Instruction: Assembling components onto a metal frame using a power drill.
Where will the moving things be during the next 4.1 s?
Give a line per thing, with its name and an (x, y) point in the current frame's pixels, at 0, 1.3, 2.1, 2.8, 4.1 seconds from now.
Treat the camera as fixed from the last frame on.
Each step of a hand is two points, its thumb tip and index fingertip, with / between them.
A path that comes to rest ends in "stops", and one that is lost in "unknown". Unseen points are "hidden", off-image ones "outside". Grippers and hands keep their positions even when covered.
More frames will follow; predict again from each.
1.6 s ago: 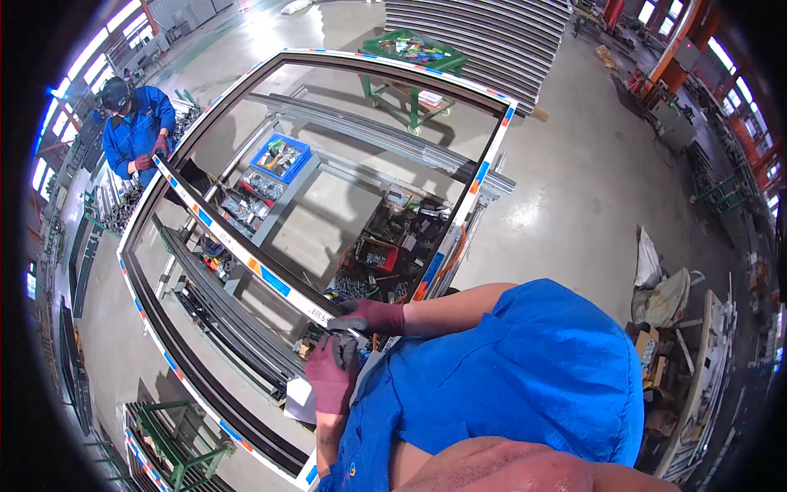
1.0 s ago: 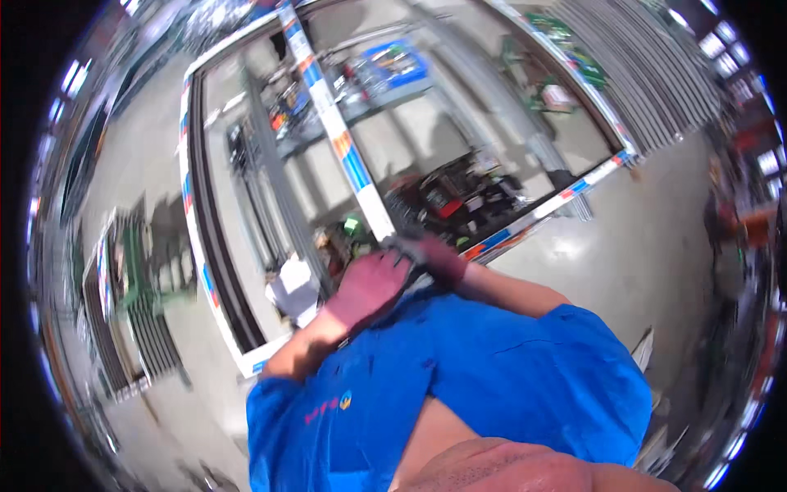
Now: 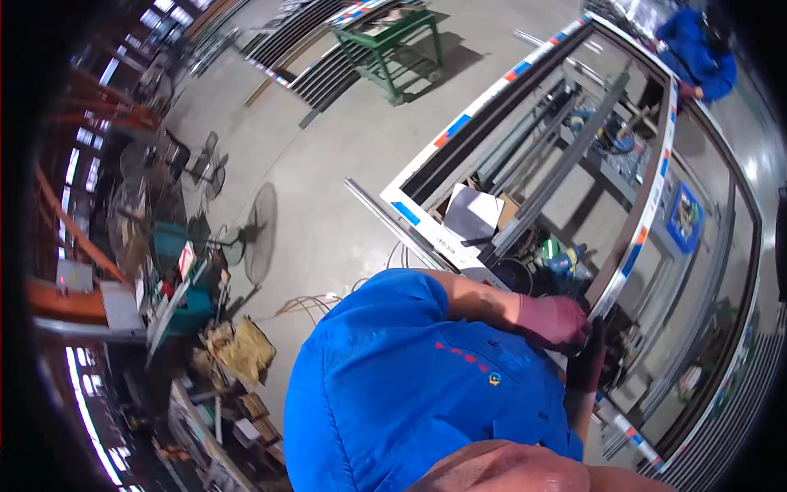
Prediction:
long crossbar with white, blue and orange film: (652, 203) (653, 208) (595, 260) (595, 262) (631, 211)
left hand: (566, 349)/(573, 347) (505, 293)/(505, 288) (516, 296)/(509, 289) (528, 323)/(532, 308) (489, 291)/(488, 286)
right hand: (595, 328)/(589, 315) (598, 337)/(587, 333) (559, 301)/(553, 301) (559, 303)/(556, 296) (581, 357)/(588, 350)

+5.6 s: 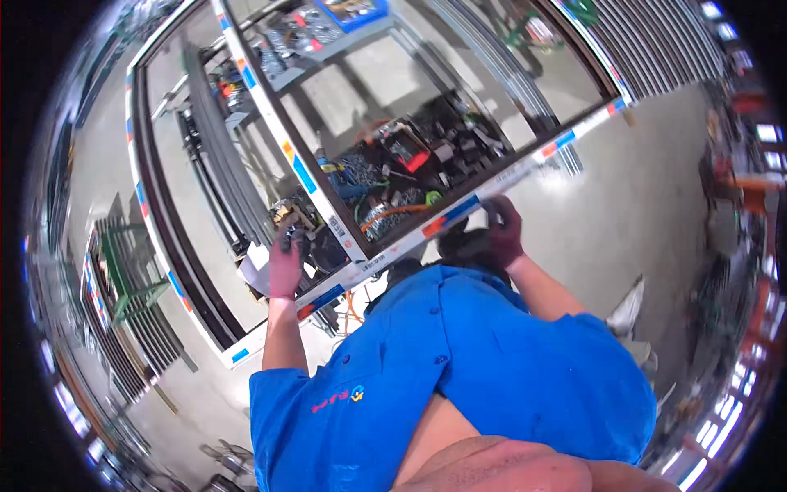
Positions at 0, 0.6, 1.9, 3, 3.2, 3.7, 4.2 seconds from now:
black and silver pneumatic drill: hidden hidden (510, 231) (445, 311) (460, 312) (424, 312) (430, 310)
handful of small blue screws: (291, 231) hidden (373, 307) (372, 346) (388, 343) (339, 300) (314, 276)
left hand: (300, 239)/(294, 222) (687, 230)/(712, 201) (382, 304)/(377, 294) (383, 342)/(376, 317) (396, 337)/(394, 312) (351, 296)/(360, 286) (323, 281)/(333, 267)
right hand: (486, 208)/(483, 201) (532, 178)/(526, 178) (531, 241)/(536, 240) (475, 330)/(464, 303) (487, 326)/(476, 301) (441, 333)/(438, 307) (436, 338)/(441, 317)

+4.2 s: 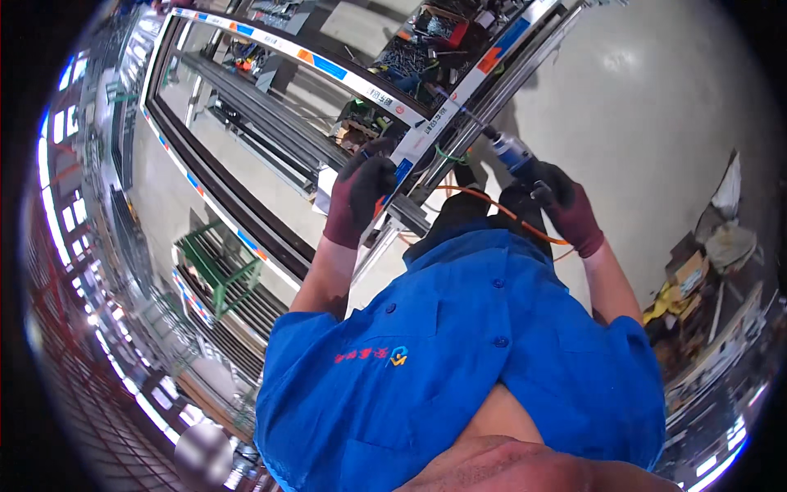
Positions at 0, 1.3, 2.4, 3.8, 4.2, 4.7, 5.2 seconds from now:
black and silver pneumatic drill: (518, 161) (497, 196) (493, 186) (506, 199) (506, 205) (509, 203) (507, 191)
left hand: (375, 156)/(385, 140) (416, 103)/(405, 98) (409, 104)/(404, 101) (429, 119)/(436, 105) (439, 129)/(452, 140) (452, 139)/(461, 146) (454, 142)/(461, 148)
right hand: (534, 193)/(535, 170) (509, 228)/(519, 205) (503, 217)/(516, 194) (514, 234)/(523, 207) (514, 239)/(522, 214) (517, 239)/(527, 211) (511, 218)/(520, 194)

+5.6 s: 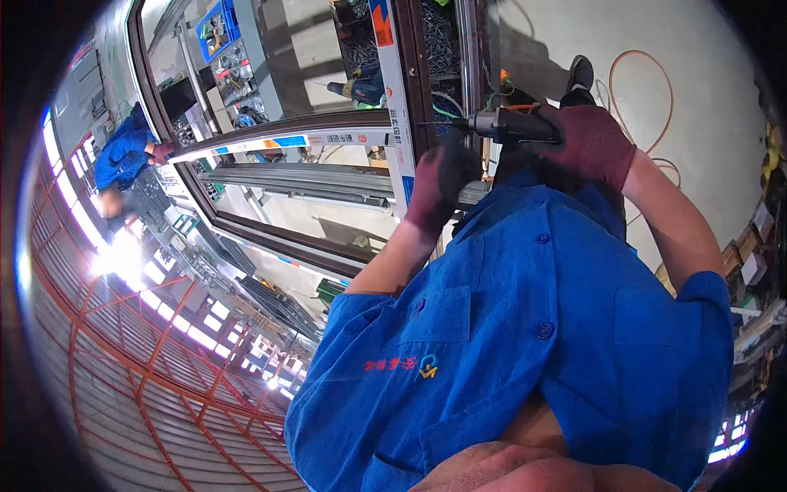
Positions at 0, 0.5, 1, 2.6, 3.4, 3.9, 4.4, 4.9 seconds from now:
black and silver pneumatic drill: (510, 127) (506, 127) (494, 130) outside hidden hidden hidden hidden
short silver metal profile: hidden hidden hidden hidden hidden (410, 119) (288, 91) outside
left hand: (460, 142)/(471, 139) (423, 144)/(396, 134) (421, 140)/(397, 131) (447, 164)/(415, 161) (436, 159)/(419, 153) (391, 161)/(392, 164) (346, 88)/(332, 59) (378, 185)/(361, 194)
right hand: (540, 153)/(545, 120) (531, 153)/(529, 112) (520, 157)/(525, 118) outside outside (406, 39)/(400, 33) (229, 96)/(248, 136) outside

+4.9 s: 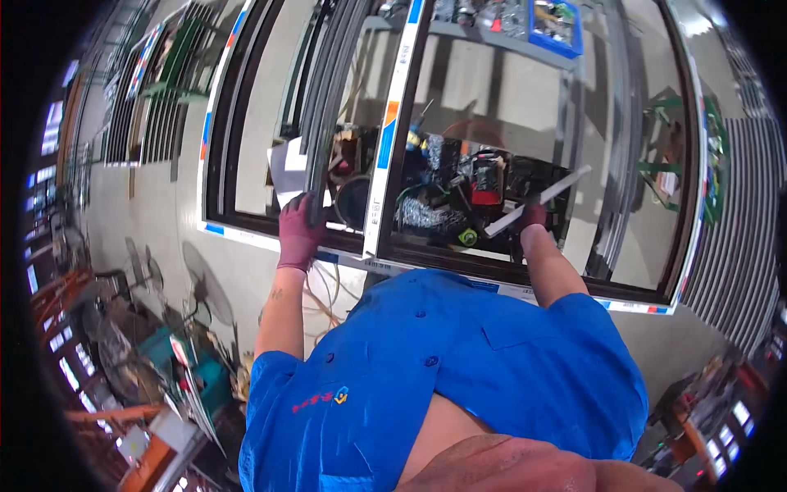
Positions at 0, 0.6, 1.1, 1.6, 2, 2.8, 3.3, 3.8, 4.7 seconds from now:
short silver metal profile: (539, 200) (515, 224) (516, 219) stops
long gray metal profile: hidden hidden hidden hidden (313, 55) (320, 58) (315, 46) (299, 48) (320, 50)
left hand: (322, 212)/(312, 191) (319, 230)/(308, 226) (328, 226)/(322, 221) (310, 203)/(312, 193) (303, 133)/(293, 130) (308, 134)/(305, 133) (303, 115)/(299, 116) (310, 139)/(313, 140) (340, 160)/(337, 154)
right hand: (528, 194)/(525, 199) (509, 214)/(503, 222) (498, 212)/(503, 199) (441, 245)/(452, 240) (438, 248)/(448, 244) (440, 254)/(448, 249) (438, 250)/(449, 248) (523, 261)/(527, 260) (521, 243)/(526, 248)

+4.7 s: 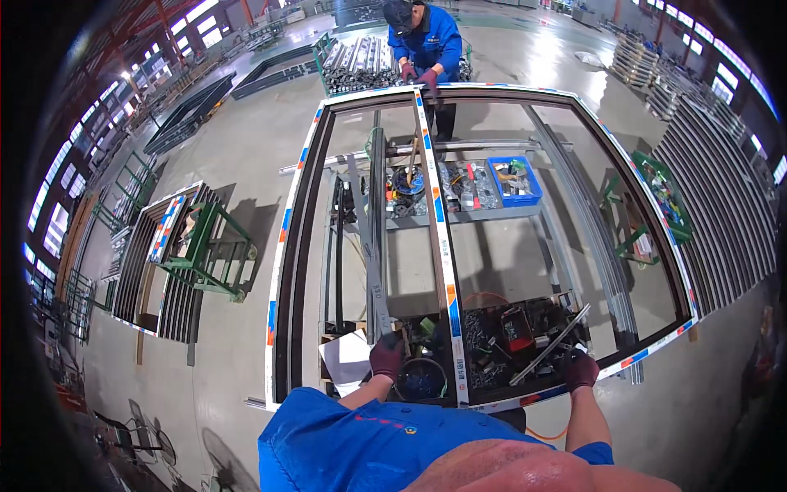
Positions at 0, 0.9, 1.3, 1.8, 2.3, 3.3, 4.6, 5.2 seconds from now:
long gray metal profile: (369, 246) (375, 257) (375, 243) (377, 242) (377, 249) (374, 254) (374, 243) (400, 202)
left hand: (402, 340)/(396, 336) (401, 337)/(390, 339) (400, 338)/(386, 339) (401, 338)/(392, 340) (403, 335)/(390, 333) (399, 337)/(386, 332) (403, 305)/(401, 308) (422, 248)/(414, 247)

